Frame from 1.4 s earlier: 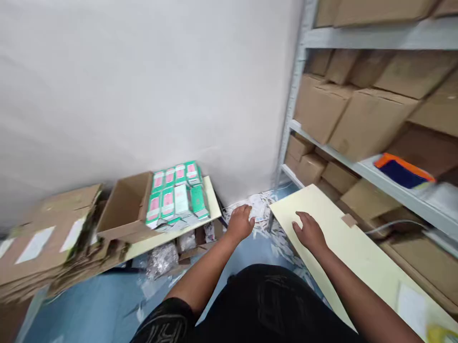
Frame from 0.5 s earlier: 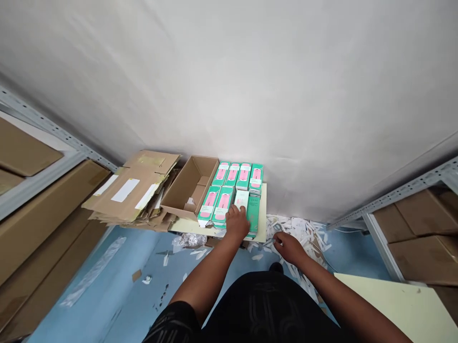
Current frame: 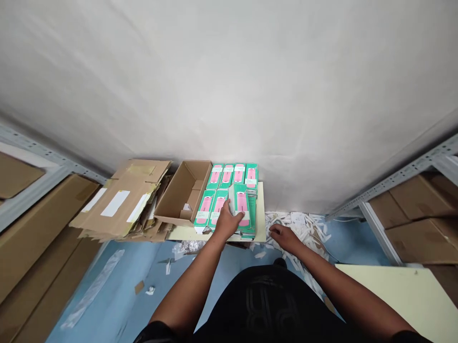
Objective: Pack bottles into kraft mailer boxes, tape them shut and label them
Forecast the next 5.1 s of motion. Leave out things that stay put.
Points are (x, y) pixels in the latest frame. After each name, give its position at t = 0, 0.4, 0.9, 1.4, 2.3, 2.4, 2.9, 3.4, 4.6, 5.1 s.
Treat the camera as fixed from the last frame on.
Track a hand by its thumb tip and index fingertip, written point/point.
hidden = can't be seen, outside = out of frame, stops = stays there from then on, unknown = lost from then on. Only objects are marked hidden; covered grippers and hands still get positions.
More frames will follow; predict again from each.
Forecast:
green and pink product box: (241, 204) (295, 233) outside outside outside outside outside outside outside outside
left hand: (243, 212)/(231, 200) (293, 245)/(289, 222) outside/(449, 339) outside outside outside outside outside outside outside
right hand: (269, 233)/(269, 233) (295, 257)/(297, 243) outside outside outside outside outside outside outside outside

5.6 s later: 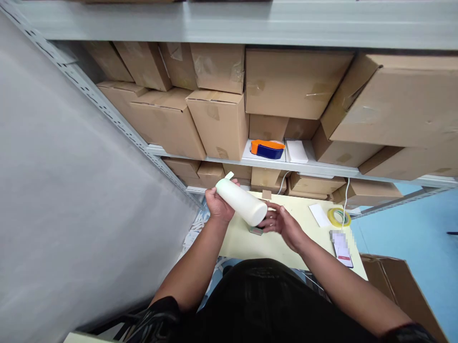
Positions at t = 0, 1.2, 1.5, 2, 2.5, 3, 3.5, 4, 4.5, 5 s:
green and pink product box: (256, 229) hidden hidden hidden (258, 225) (260, 220) stops
white bottle: (242, 201) (250, 207) (251, 208) (262, 212) (266, 207) (264, 210) (262, 220) hidden hidden hidden
left hand: (217, 186)/(230, 178) (247, 200)/(248, 192) (254, 204)/(251, 195) (266, 210)/(268, 195) (251, 216)/(249, 215) (251, 218)/(250, 220) (253, 221)/(252, 223) (260, 221)/(256, 201) (254, 223)/(260, 217) (257, 225)/(259, 218)
right hand: (280, 206)/(263, 205) (253, 231)/(261, 212) (261, 229)/(265, 214) (265, 197)/(266, 183) (271, 199)/(278, 187) (263, 213)/(267, 195) (264, 228)/(261, 212) (264, 225)/(264, 217) stops

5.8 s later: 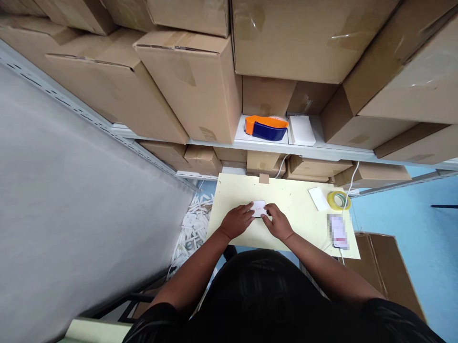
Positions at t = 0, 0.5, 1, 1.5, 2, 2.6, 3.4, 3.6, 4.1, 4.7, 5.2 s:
green and pink product box: (258, 210) (253, 209) (232, 178) (237, 182) stops
orange and blue tape dispenser: (266, 128) (266, 128) (266, 128) (262, 128) (283, 199) (287, 214) hidden hidden hidden (292, 222) (292, 222)
green and pink product box: hidden hidden hidden hidden hidden hidden outside outside outside outside (167, 324)
left hand: (254, 218)/(255, 213) (250, 218)/(246, 203) (231, 185)/(227, 173) (218, 222)/(216, 215) (217, 237)/(218, 229) (209, 255)/(212, 246) outside outside outside outside outside/(146, 321)
right hand: (264, 215)/(263, 209) (258, 220)/(258, 208) (233, 189)/(234, 179) (266, 132)/(272, 130) (284, 208)/(288, 207) (290, 223)/(292, 218) (212, 317)/(213, 305) outside outside (233, 319)/(236, 309) (228, 286)/(229, 282)

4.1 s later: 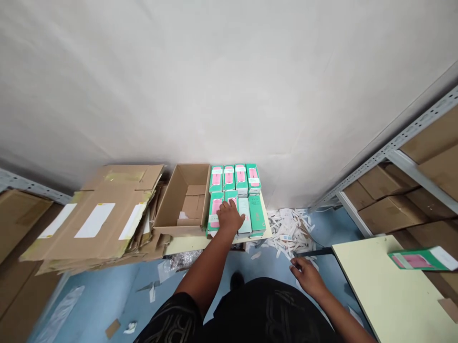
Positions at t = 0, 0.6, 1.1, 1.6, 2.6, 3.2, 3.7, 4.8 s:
green and pink product box: (231, 201) (235, 210) (344, 237) (303, 217) (243, 217) (243, 217) (243, 217) hidden
kraft mailer box with white labels: (97, 217) (97, 217) (97, 217) (97, 217) (97, 217) (96, 222) (56, 225) (291, 209)
left hand: (243, 215)/(230, 201) (243, 208)/(230, 195) (361, 240)/(344, 222) (313, 218)/(298, 204) (221, 232)/(213, 224) (132, 254)/(110, 238) (50, 259)/(64, 249) (247, 238)/(240, 218)
right hand: (291, 266)/(291, 267) (334, 294)/(332, 295) (382, 283)/(371, 281) (377, 291)/(367, 290) (315, 272)/(311, 274) (190, 264)/(194, 263) (186, 269)/(192, 266) (376, 270)/(361, 242)

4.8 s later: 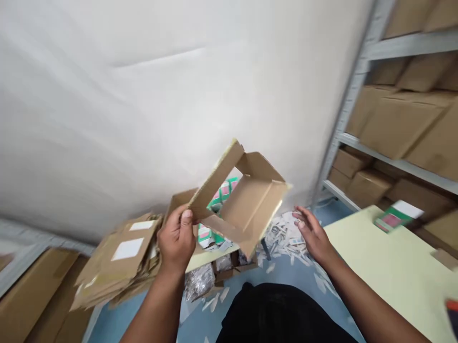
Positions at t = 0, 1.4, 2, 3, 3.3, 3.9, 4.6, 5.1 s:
orange and blue tape dispenser: (453, 316) (453, 316) (453, 316) (453, 316) (453, 316) outside (411, 247) (416, 248)
kraft mailer box with white labels: (240, 198) outside (434, 230) (397, 230) (396, 234) (410, 246) (398, 232) (398, 232)
left hand: (187, 212)/(191, 206) (386, 219)/(384, 202) (378, 212)/(385, 215) (362, 215)/(368, 216) (364, 219)/(374, 221) (381, 225)/(395, 228) (404, 216)/(402, 227) (360, 202)/(358, 207)
right hand: (302, 224)/(299, 210) outside/(453, 278) (446, 277)/outside (404, 269)/(418, 264) (434, 285)/(442, 281) outside (424, 250)/(425, 260) (423, 247)/(434, 264)

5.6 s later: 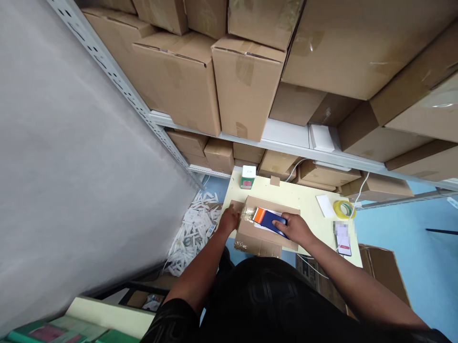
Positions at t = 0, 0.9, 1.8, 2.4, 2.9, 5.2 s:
orange and blue tape dispenser: (269, 220) (327, 238) (307, 242) (295, 206) (304, 207) (304, 207)
kraft mailer box with white labels: (267, 223) (275, 219) (277, 219) (280, 217) (285, 238) (297, 247)
right hand: (274, 221)/(282, 227) (336, 237)/(347, 244) (312, 231)/(319, 242) (306, 211)/(306, 206) (324, 235)/(306, 234) (314, 241)/(310, 235)

